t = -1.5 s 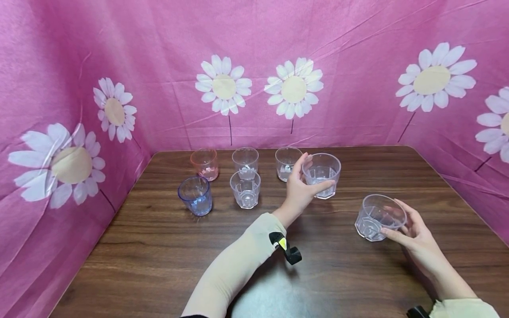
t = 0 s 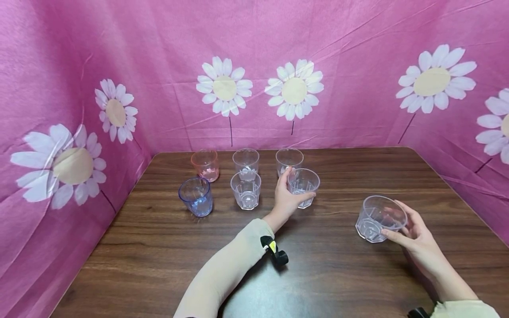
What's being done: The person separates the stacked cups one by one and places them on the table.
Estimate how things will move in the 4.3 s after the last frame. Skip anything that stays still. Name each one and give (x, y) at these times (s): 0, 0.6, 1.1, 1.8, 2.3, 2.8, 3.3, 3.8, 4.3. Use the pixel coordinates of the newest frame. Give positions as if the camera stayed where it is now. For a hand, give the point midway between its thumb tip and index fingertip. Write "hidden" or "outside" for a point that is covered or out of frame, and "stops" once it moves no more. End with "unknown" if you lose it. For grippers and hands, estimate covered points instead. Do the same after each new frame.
clear faceted plastic cup: (379, 219) (380, 219) (380, 219) (380, 219) (380, 220) (382, 215) (382, 207) (378, 195) (367, 187)
left hand: (309, 180) (309, 181) (309, 181) (308, 176) (292, 174) (265, 179) (235, 188) (218, 201) (208, 212)
right hand: (399, 219) (399, 219) (399, 219) (398, 219) (398, 219) (401, 215) (401, 207) (397, 193) (385, 184)

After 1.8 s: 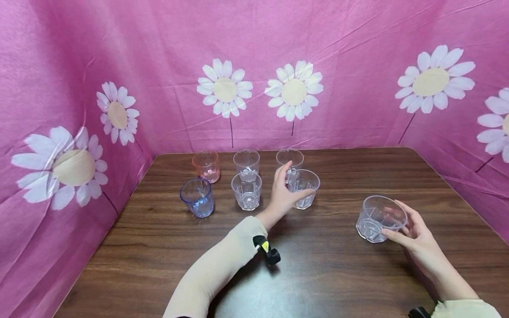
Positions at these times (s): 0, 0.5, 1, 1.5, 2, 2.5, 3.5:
clear faceted plastic cup: (380, 219) (380, 219) (382, 214) (382, 206) (378, 195) (367, 187) (353, 184)
left hand: (308, 176) (292, 174) (265, 179) (235, 189) (218, 201) (209, 212) (209, 217)
right hand: (399, 219) (399, 219) (401, 214) (402, 206) (397, 193) (385, 184) (368, 181)

